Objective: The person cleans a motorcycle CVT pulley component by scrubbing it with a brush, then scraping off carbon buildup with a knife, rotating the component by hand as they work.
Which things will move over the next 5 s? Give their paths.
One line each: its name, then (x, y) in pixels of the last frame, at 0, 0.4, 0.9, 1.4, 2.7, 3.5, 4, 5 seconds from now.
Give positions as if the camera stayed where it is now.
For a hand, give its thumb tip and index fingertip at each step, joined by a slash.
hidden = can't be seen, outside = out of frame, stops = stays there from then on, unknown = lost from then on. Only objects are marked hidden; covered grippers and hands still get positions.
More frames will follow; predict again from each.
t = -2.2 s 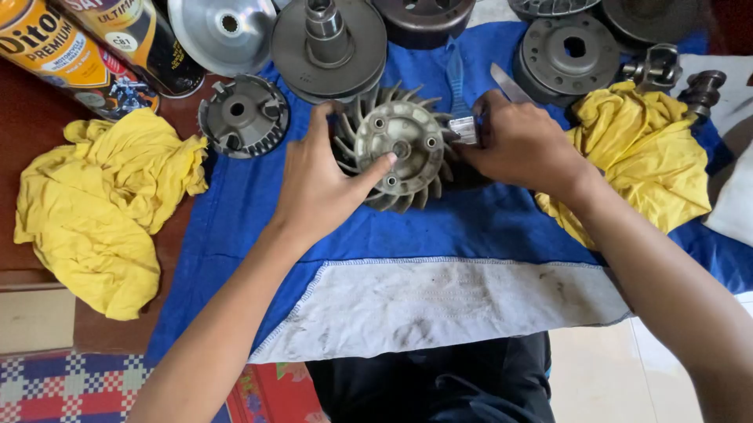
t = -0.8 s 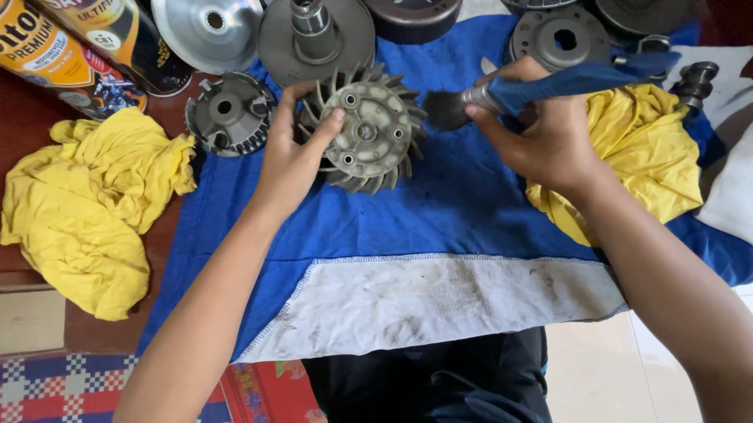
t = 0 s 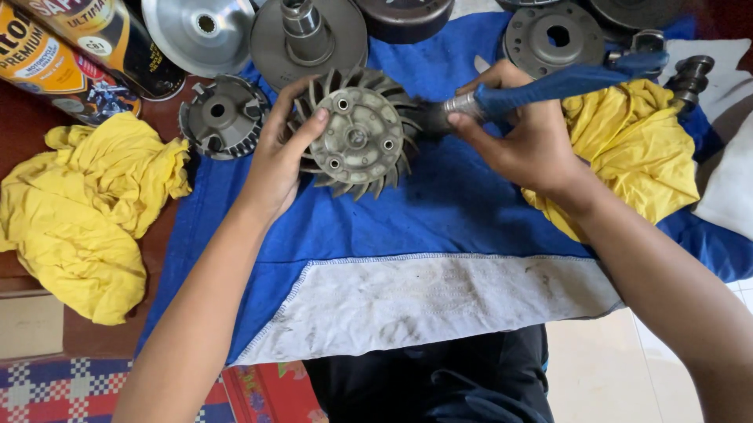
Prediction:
finned metal CVT pulley: (354, 133) (356, 135) (356, 137) (373, 143) (375, 147) (377, 149) stops
blue-handled paintbrush: (520, 96) (549, 95) (553, 106) (594, 73) (575, 81) (580, 66) (541, 94) (542, 141)
left hand: (323, 114)/(321, 83) (323, 118)/(323, 78) (326, 121)/(324, 77) (393, 231)/(400, 161) (384, 208)/(352, 102) (381, 210)/(358, 106) (382, 214)/(358, 104) (397, 214)/(381, 107)
right hand: (453, 119)/(475, 106) (478, 119)/(501, 100) (478, 128)/(497, 110) (522, 74)/(552, 64) (506, 86)/(531, 74) (502, 78)/(528, 68) (473, 101)/(490, 84) (477, 117)/(494, 100)

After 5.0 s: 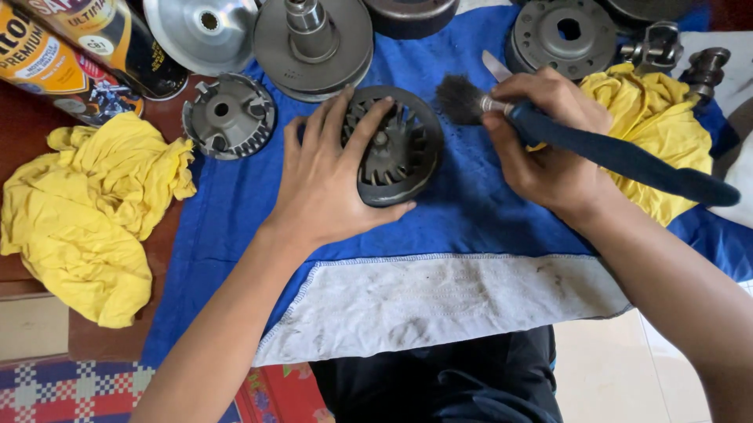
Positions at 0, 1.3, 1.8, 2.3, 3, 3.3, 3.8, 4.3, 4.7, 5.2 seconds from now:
finned metal CVT pulley: (386, 146) (363, 123) (370, 119) (383, 104) (376, 111) (378, 117) (373, 110) (375, 104) (373, 106) (368, 99)
blue-handled paintbrush: (553, 133) (515, 172) (506, 173) (534, 152) (559, 146) (549, 142) (537, 135) (559, 111) (567, 114) (519, 123)
left hand: (403, 209)/(387, 100) (368, 169)/(344, 84) (396, 161)/(364, 134) (416, 71)/(396, 80) (382, 91)/(345, 116) (385, 101)/(350, 116) (374, 89)/(347, 113) (379, 100)/(349, 112) (378, 103)/(348, 116) (388, 96)/(330, 106)
right hand: (486, 109)/(505, 91) (469, 148)/(485, 120) (457, 160)/(467, 129) (492, 137)/(512, 104) (513, 129)/(514, 119) (508, 125)/(502, 112) (501, 114)/(492, 100) (548, 78)/(534, 53) (528, 104)/(511, 106) (490, 104)/(485, 87)

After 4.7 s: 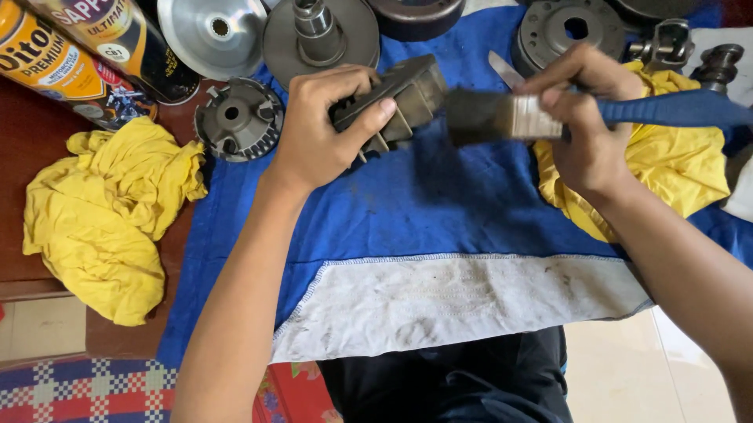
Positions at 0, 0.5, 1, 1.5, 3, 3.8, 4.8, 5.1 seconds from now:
finned metal CVT pulley: (387, 108) (382, 101) (383, 102) (392, 104) (396, 93) (395, 101) (389, 107) (397, 111)
blue-handled paintbrush: (582, 114) (534, 124) (558, 119) (567, 160) (541, 182) (569, 157) (574, 131) (554, 151)
left hand: (392, 105)/(362, 118) (402, 98)/(344, 109) (401, 79)/(380, 95) (403, 83)/(381, 94) (388, 74)/(383, 82) (401, 81)/(382, 90) (402, 87)/(378, 90) (414, 96)/(390, 99)
right hand: (543, 104)/(525, 106) (505, 105)/(500, 88) (537, 100)/(525, 73) (512, 151)/(503, 141) (492, 159)/(484, 153) (530, 139)/(518, 125) (555, 113)/(544, 88) (515, 130)/(509, 114)

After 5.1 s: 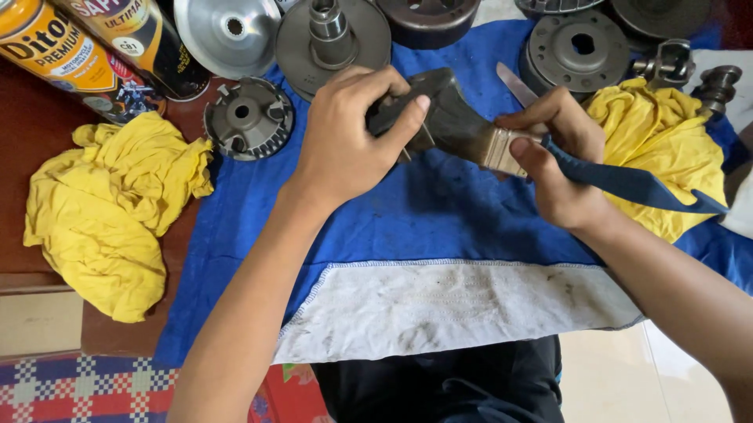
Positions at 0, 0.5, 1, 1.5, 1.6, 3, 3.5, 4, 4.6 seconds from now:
blue-handled paintbrush: (559, 160) (578, 143) (559, 163) (589, 164) (596, 148) (608, 144) (586, 167) (565, 191) (574, 164)
left hand: (426, 101)/(402, 104) (396, 89)/(388, 88) (429, 92)/(425, 74) (406, 78)/(413, 67) (413, 83)/(417, 72) (401, 89)/(394, 76) (407, 83)/(397, 80) (396, 80)/(392, 65) (412, 105)/(443, 80)
right hand: (522, 138)/(516, 123) (563, 112)/(549, 98) (523, 139)/(514, 125) (545, 144)/(529, 135) (569, 125)/(546, 114) (545, 131)/(558, 126) (538, 148)/(519, 139) (514, 175)/(503, 164) (536, 142)/(518, 131)

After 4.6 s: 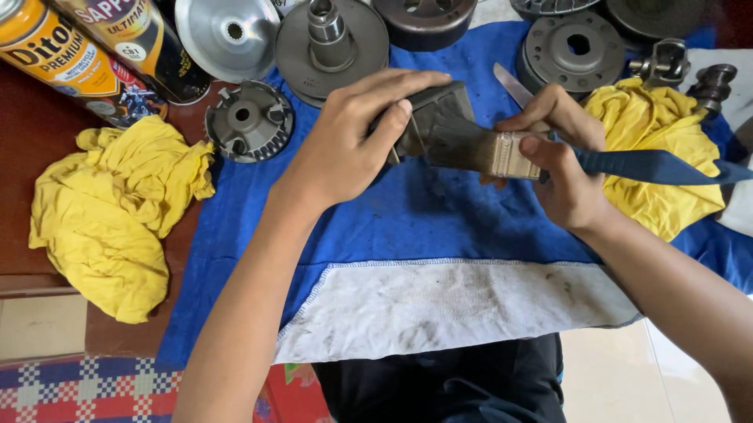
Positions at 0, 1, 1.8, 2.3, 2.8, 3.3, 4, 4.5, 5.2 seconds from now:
finned metal CVT pulley: (418, 121) (412, 121) (413, 118) (406, 126) (398, 130) (397, 135) (405, 138) (411, 136) (413, 141)
blue-handled paintbrush: (573, 161) (579, 154) (596, 140) (584, 73) (546, 101) (531, 109) (507, 115) (510, 134) (447, 95)
left hand: (411, 103)/(442, 79) (419, 108)/(433, 78) (420, 107)/(426, 79) (432, 171)/(444, 107) (433, 194)/(418, 84) (428, 193)/(408, 72) (367, 71)/(350, 7) (377, 96)/(385, 71) (366, 98)/(365, 58)
right hand: (535, 139)/(517, 129) (545, 134)/(527, 124) (508, 147)/(548, 129) (547, 51)/(547, 44) (502, 94)/(507, 99) (482, 112)/(488, 97) (472, 130)/(460, 106) (490, 133)/(485, 95) (437, 105)/(413, 72)

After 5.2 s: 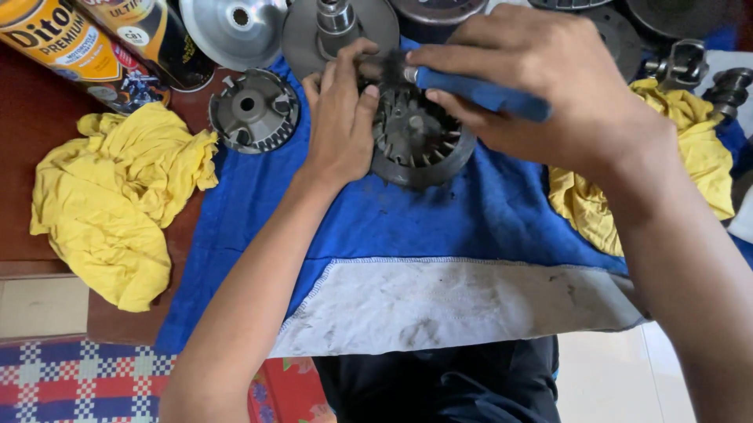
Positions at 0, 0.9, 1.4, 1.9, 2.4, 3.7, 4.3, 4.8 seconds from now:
blue-handled paintbrush: (459, 87) (444, 96) (445, 106) (462, 98) (470, 94) (458, 84) (441, 84) (444, 120)
left hand: (374, 87)/(373, 45) (368, 80)/(373, 45) (358, 79)/(374, 45) (345, 73)/(370, 46) (346, 75)/(374, 47) (354, 69)/(374, 45) stops
right hand: (447, 97)/(425, 62) (440, 111)/(409, 86) (465, 128)/(405, 95) (467, 122)/(416, 83) (442, 113)/(415, 74) (448, 119)/(435, 89) (432, 105)/(425, 65) (453, 123)/(418, 99)

